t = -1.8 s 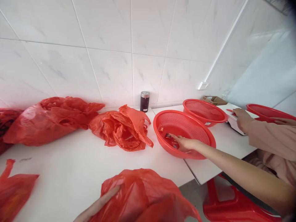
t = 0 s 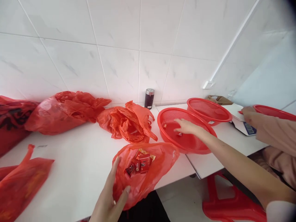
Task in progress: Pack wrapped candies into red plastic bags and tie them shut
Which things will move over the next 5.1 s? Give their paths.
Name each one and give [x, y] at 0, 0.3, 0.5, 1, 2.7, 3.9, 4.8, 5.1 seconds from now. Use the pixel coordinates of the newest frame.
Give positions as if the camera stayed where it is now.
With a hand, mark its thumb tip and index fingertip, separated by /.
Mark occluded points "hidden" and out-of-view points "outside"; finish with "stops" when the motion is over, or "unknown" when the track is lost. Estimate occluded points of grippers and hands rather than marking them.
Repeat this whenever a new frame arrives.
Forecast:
small red plastic bag: [142, 171] [143, 172] [143, 173] [143, 176] [122, 150] [117, 159] [117, 160] [120, 170]
right hand: [175, 131]/[174, 124] [171, 132]/[171, 130] [164, 129]/[164, 126] [159, 136]/[156, 132] [108, 113]/[103, 99] [132, 131]/[127, 123] [117, 136]/[109, 133] [118, 141]/[115, 145]

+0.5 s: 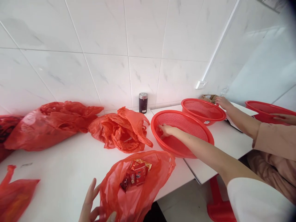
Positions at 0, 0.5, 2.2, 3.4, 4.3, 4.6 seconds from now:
small red plastic bag: [135, 188] [136, 191] [102, 170] [104, 176] [105, 177] [108, 188]
small red wrapped candy: [160, 128] [152, 133] hidden hidden hidden hidden
right hand: [159, 133]/[159, 129] [152, 143]/[149, 139] [81, 130]/[72, 115] [120, 142]/[115, 133] [103, 149]/[96, 146] [107, 154]/[103, 158]

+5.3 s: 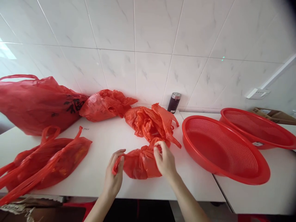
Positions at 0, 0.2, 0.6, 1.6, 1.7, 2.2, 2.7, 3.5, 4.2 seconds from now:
small red plastic bag: [141, 163] [144, 165] [146, 155] [145, 153] [145, 153] [144, 154] [140, 156] [132, 166] [79, 161]
left hand: [124, 157]/[127, 155] [133, 151]/[135, 152] [135, 144]/[137, 145] [134, 139]/[134, 144] [135, 139]/[136, 141] [135, 139]/[136, 141] [126, 144]/[129, 142] [112, 148]/[107, 143] [79, 147]/[79, 146]
right hand: [156, 149]/[155, 147] [152, 150]/[154, 151] [155, 141]/[155, 143] [157, 140]/[158, 143] [152, 146]/[155, 142] [155, 145]/[154, 143] [153, 145]/[156, 151] [152, 145]/[154, 148] [155, 149]/[156, 151]

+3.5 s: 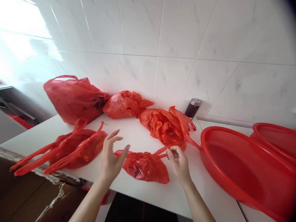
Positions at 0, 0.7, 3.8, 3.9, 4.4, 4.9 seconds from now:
small red plastic bag: [144, 167] [100, 151] [97, 145] stops
small red plastic bag: hidden hidden [158, 183] [157, 184] [152, 169] [145, 169]
red plastic colander basket: [250, 173] [250, 173] [250, 185] [245, 176] [247, 178] [247, 178]
left hand: [129, 146]/[125, 140] [101, 139]/[101, 138] [147, 167]/[145, 172] [148, 166]/[146, 172] [155, 169]/[146, 175] [124, 152]/[122, 150]
right hand: [167, 150]/[168, 153] [168, 155]/[168, 157] outside outside/[272, 214] [163, 174]/[158, 164] [172, 183]/[168, 163]

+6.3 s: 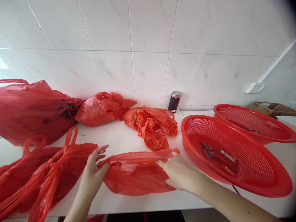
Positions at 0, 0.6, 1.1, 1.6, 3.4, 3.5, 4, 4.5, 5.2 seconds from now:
small red plastic bag: [138, 173] [146, 172] [172, 198] [177, 192] [168, 178] [169, 178] [163, 175] [160, 178] [161, 180]
red plastic colander basket: [234, 155] [234, 155] [234, 155] [234, 155] [234, 155] [234, 155] [228, 150] [225, 148] [219, 140]
handful of red wrapped candies: [228, 158] [228, 158] [219, 148] [211, 139] [158, 170] stops
red and dark wrapped candies: [208, 150] [208, 150] [208, 150] [208, 150] [208, 143] [192, 144] [140, 174] stops
left hand: [108, 161]/[107, 148] [114, 180]/[126, 172] [131, 196]/[139, 173] [136, 182]/[137, 157] [136, 176]/[135, 175] [138, 174]/[137, 175] [129, 177]/[130, 170] [129, 175]/[128, 172] [128, 179]/[128, 178]
right hand: [167, 180]/[161, 166] [167, 176]/[159, 152] unknown

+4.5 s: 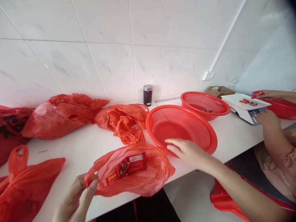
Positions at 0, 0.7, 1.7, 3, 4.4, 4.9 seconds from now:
small red plastic bag: [133, 171] [130, 173] [131, 174] [82, 187] [108, 173] [117, 167]
red plastic colander basket: [181, 130] [172, 124] stops
left hand: [98, 179]/[99, 177] [94, 185]/[97, 183] [81, 197]/[84, 198] [78, 140]/[86, 155] [90, 173]/[97, 164] [95, 157]/[98, 160]
right hand: [170, 145]/[164, 139] [143, 149]/[140, 151] [166, 170]/[158, 149] [85, 144]/[80, 142] [116, 150]/[122, 147] [124, 145]/[129, 147]

